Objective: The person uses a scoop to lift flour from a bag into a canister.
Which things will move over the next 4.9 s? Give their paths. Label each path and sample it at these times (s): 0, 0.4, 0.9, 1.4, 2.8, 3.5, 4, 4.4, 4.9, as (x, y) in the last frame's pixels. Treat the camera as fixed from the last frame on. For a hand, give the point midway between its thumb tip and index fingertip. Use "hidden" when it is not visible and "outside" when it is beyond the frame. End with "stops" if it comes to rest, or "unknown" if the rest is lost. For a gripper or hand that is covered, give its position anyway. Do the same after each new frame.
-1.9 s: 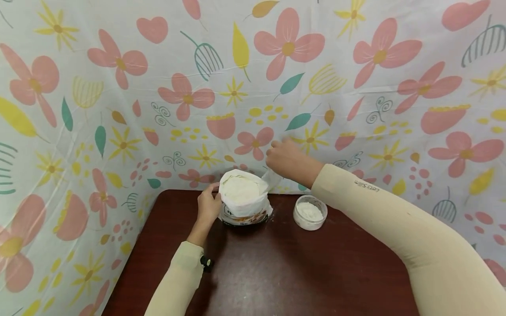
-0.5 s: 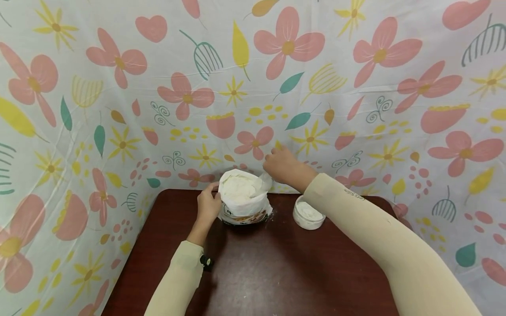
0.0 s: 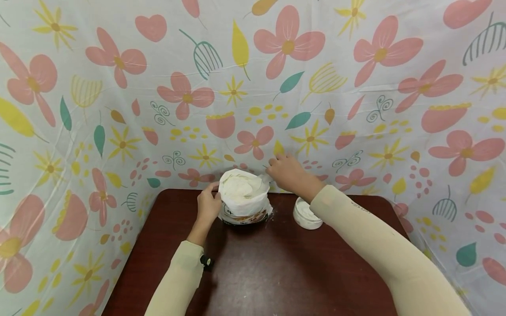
clear plastic scoop: (263, 183) (261, 183) (258, 184) (253, 186) (257, 187) (257, 188) (258, 188) (260, 186) (264, 183)
right hand: (282, 177) (279, 179) (274, 183) (269, 187) (276, 187) (279, 190) (280, 191) (282, 190) (287, 187)

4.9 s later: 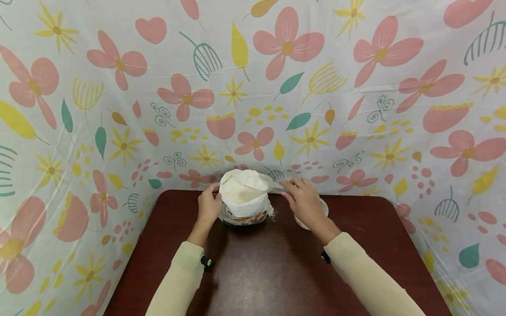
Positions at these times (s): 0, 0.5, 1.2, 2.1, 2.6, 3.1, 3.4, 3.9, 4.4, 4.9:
clear plastic scoop: (265, 183) (277, 181) (303, 187) (327, 201) (333, 207) stops
right hand: (288, 188) (303, 186) (332, 194) (356, 210) (359, 212) (360, 208) (356, 206) (354, 202) (354, 198) (353, 195)

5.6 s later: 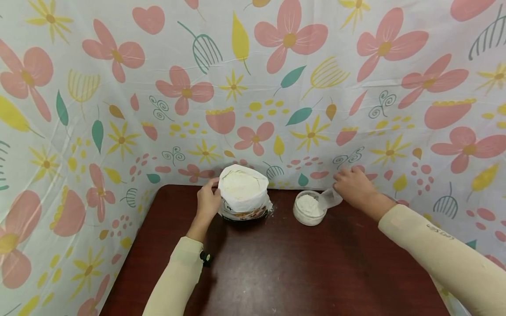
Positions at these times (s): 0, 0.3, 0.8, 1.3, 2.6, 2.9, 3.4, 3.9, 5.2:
clear plastic scoop: (330, 197) (330, 198) (331, 194) (332, 196) (320, 199) (314, 194) (299, 182) (284, 173) (270, 171)
right hand: (353, 189) (353, 189) (353, 187) (359, 198) (345, 210) (340, 204) (328, 189) (312, 176) (290, 166)

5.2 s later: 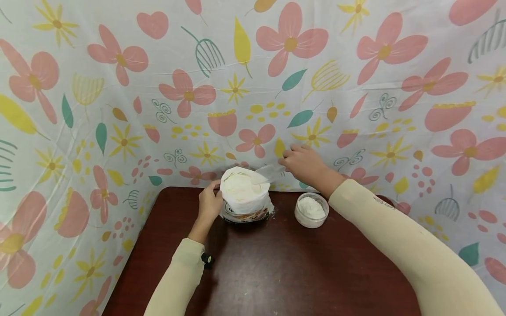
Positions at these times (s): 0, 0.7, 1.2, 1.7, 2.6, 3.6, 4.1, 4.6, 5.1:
clear plastic scoop: (271, 173) (265, 176) (262, 178) (260, 180) (252, 182) (256, 182) stops
right hand: (292, 168) (285, 167) (281, 171) (278, 175) (269, 177) (278, 178) (279, 185) (280, 188) (282, 189)

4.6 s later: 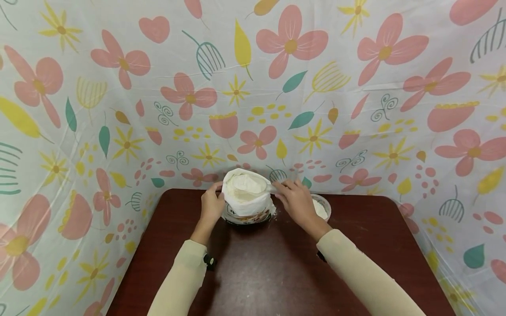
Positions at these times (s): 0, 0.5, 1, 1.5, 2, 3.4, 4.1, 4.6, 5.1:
clear plastic scoop: (259, 186) (260, 186) (267, 184) (279, 185) (297, 190) (333, 206) (333, 206) (331, 204) (328, 202)
right hand: (282, 189) (283, 190) (291, 189) (304, 190) (325, 197) (361, 209) (353, 204) (351, 199) (348, 195)

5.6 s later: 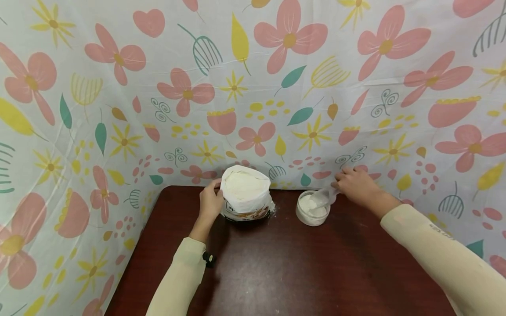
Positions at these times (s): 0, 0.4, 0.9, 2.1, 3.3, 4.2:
clear plastic scoop: (326, 196) (326, 196) (326, 196) (333, 199) (326, 205) (308, 185)
right hand: (346, 187) (347, 185) (349, 186) (360, 200) (350, 216) (340, 195)

